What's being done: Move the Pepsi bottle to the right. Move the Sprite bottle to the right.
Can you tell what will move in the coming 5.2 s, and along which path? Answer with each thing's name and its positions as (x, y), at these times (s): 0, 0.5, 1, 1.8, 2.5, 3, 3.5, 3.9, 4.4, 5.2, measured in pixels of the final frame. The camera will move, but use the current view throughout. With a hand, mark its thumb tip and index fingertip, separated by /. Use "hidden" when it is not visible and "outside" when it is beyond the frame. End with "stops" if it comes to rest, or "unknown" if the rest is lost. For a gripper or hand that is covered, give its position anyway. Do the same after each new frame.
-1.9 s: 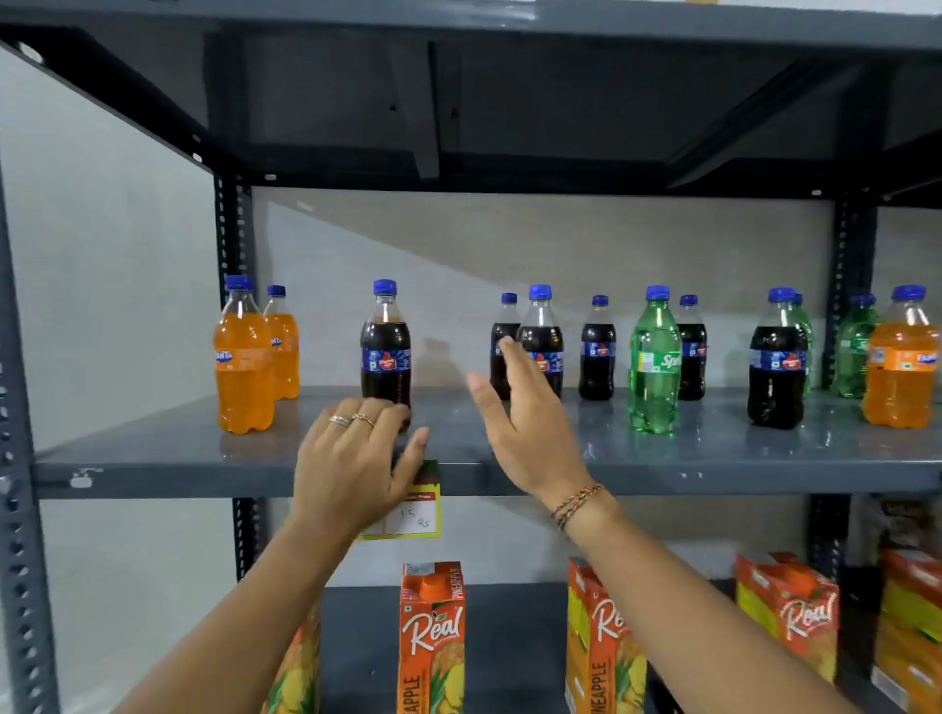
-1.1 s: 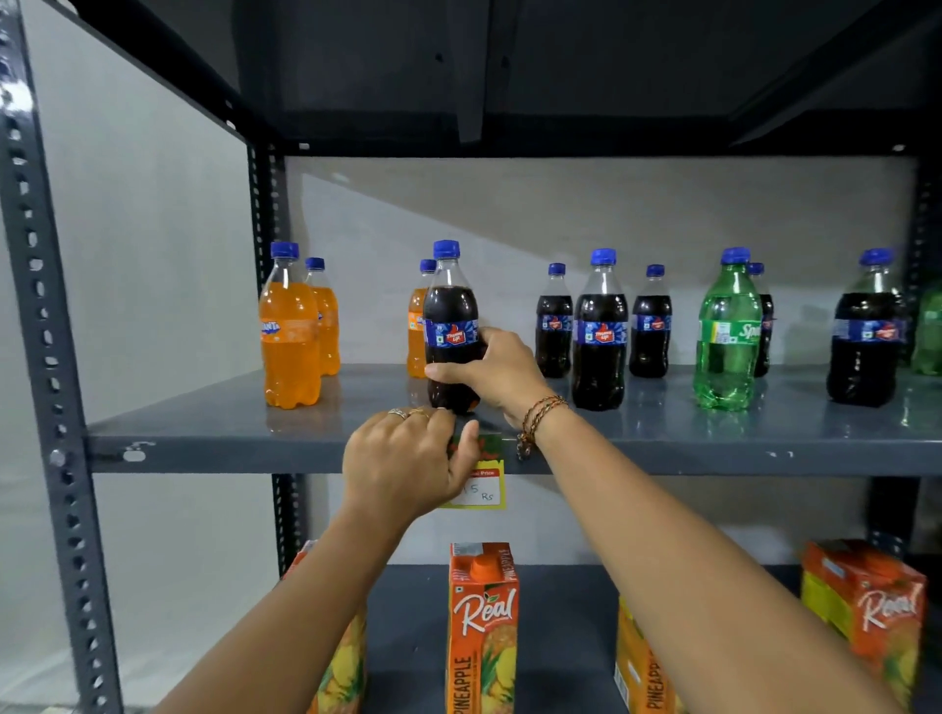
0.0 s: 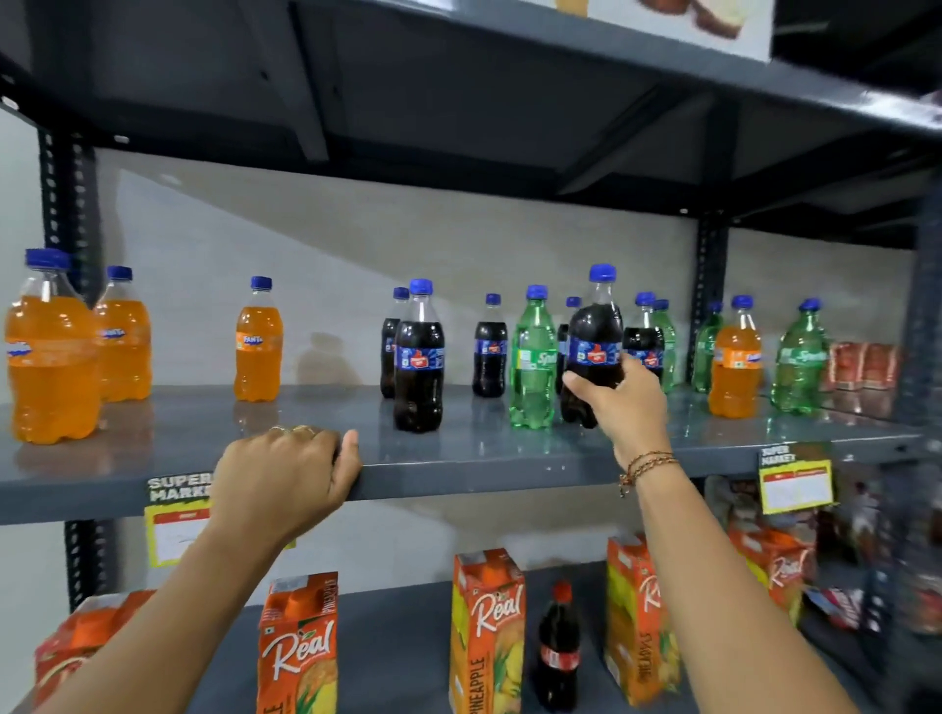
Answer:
green Sprite bottle: (534, 359) (534, 359) (534, 359) (534, 359) (533, 358) (532, 359) (535, 359) (527, 359) (656, 330) (717, 365)
left hand: (349, 432)/(317, 480) (346, 436)/(315, 478) (347, 433)/(315, 480) (346, 436)/(314, 480) (343, 436)/(314, 479) (343, 435)/(314, 478) (342, 436)/(313, 479) (343, 438)/(312, 478) (487, 440)/(455, 470) (531, 433)/(496, 468)
right hand: (563, 372)/(583, 358) (582, 388)/(597, 378) (586, 384)/(611, 373) (592, 361)/(630, 339) (511, 388)/(550, 368) (509, 391)/(544, 377) (510, 392)/(546, 378) (504, 390)/(538, 379) (633, 355)/(662, 339) (698, 388)/(748, 369)

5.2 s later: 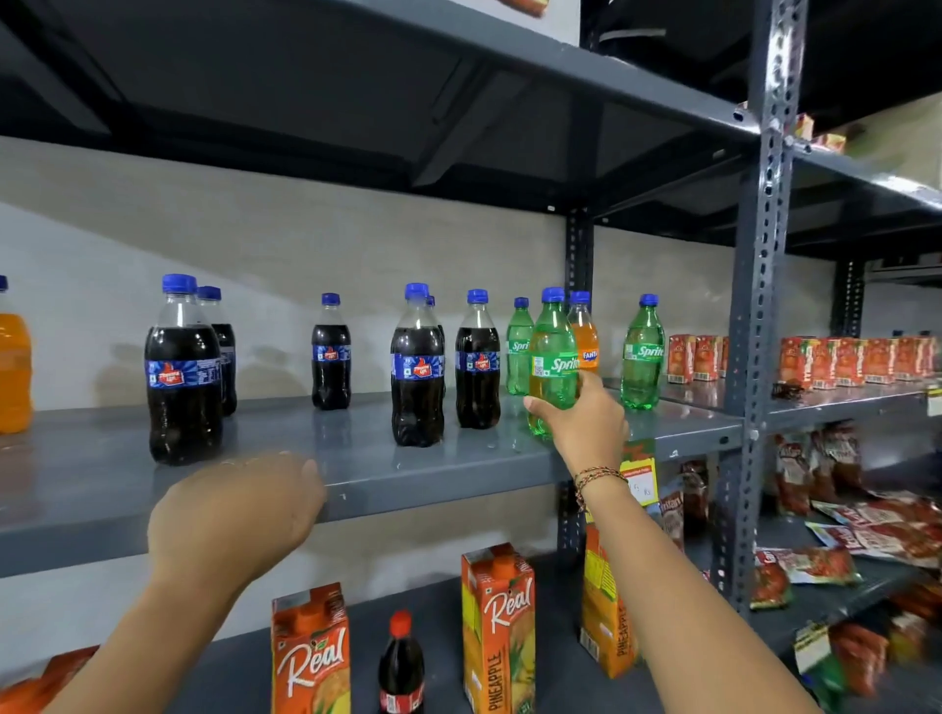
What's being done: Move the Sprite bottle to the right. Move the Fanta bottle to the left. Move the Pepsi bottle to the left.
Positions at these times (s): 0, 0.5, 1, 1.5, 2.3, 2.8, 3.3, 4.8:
dark cola bottle with blue cap: (418, 368) (418, 368) (418, 368) (418, 368) (418, 368) (418, 368) (418, 368) (341, 368)
orange Fanta bottle: (583, 353) (583, 357) (586, 355) (602, 308) (44, 358) outside outside outside
left hand: (303, 458)/(271, 502) (305, 463)/(276, 491) (301, 461)/(275, 489) (301, 460)/(274, 493) outside outside outside (141, 485)/(125, 505)
right hand: (524, 391)/(577, 368) (580, 384)/(601, 371) (586, 388)/(581, 384) (557, 340)/(608, 323) outside/(16, 378) outside outside (301, 412)/(359, 381)

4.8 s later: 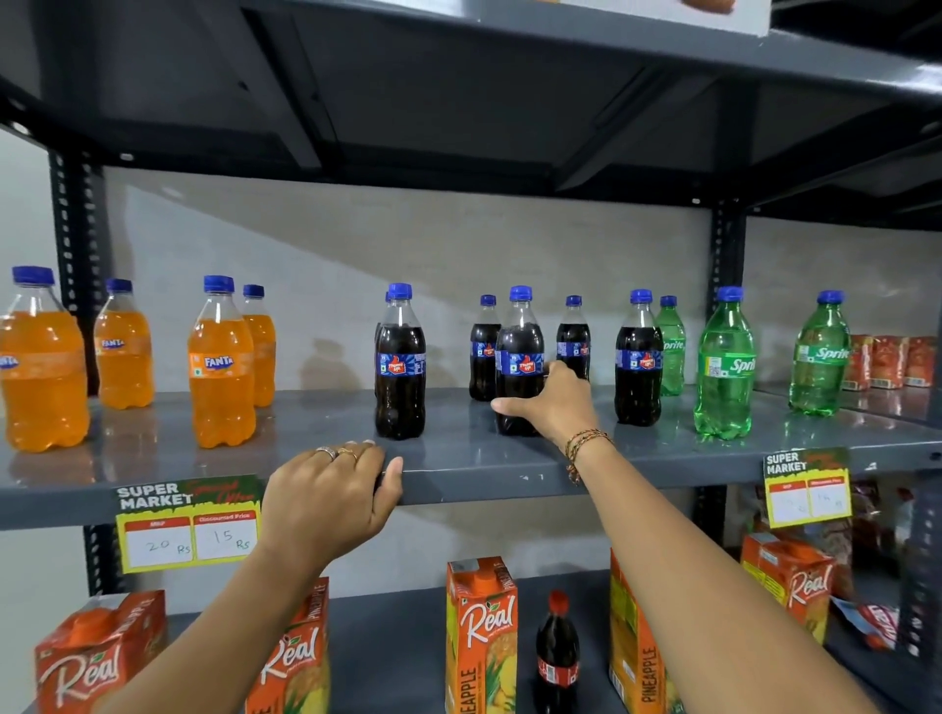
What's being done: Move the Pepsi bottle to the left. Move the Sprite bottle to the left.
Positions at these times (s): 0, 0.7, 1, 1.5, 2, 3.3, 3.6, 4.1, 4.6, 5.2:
green Sprite bottle: (726, 367) (726, 367) (722, 366) (745, 360) (731, 358) (720, 358) stops
left hand: (393, 452)/(368, 467) (618, 440)/(578, 457) (599, 431)/(572, 457) (595, 433)/(569, 447) (597, 436)/(572, 444) (594, 434)/(566, 443) (595, 437)/(564, 445) (597, 435)/(568, 441) (595, 438)/(570, 443) (543, 439)/(513, 452)
right hand: (491, 401)/(532, 376) (719, 370)/(790, 331) (707, 396)/(737, 383) (724, 384)/(770, 367) (724, 389)/(759, 374) (719, 394)/(752, 393) (717, 393)/(764, 394) (694, 353)/(740, 319) (619, 401)/(631, 390) (595, 348)/(631, 322)

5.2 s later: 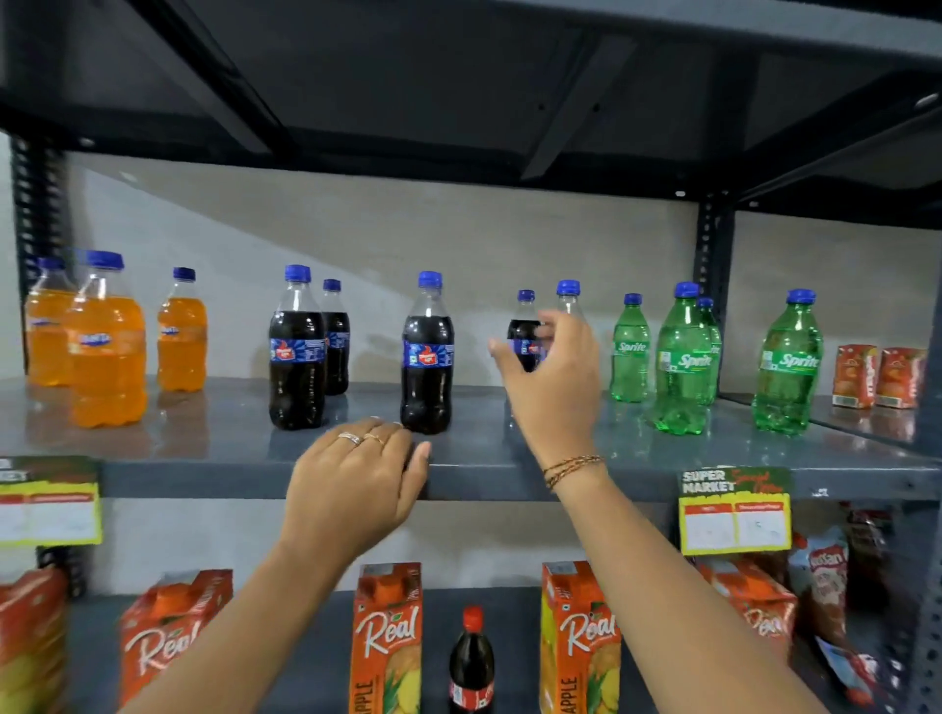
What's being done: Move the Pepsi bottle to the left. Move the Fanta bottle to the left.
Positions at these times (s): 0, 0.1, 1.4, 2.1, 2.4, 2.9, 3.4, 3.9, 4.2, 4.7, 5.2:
orange Fanta bottle: (106, 342) (106, 342) (106, 342) (125, 340) (127, 341) (116, 341) (117, 341) (107, 342) (101, 342) (65, 340) (65, 340)
left hand: (420, 437)/(398, 450) (363, 430)/(338, 458) (188, 431)/(185, 442) (27, 448)/(31, 443) (20, 448)/(25, 444) (20, 451)/(22, 447) (22, 450)/(26, 447) (10, 451)/(24, 449) (4, 452)/(24, 450) outside outside
right hand: (490, 339)/(539, 313) (426, 350)/(485, 320) (381, 338)/(419, 335) (61, 386)/(137, 362) (64, 386)/(138, 363) (51, 385)/(135, 359) (56, 386)/(135, 360) (48, 388)/(127, 369) (39, 388)/(117, 375) outside outside

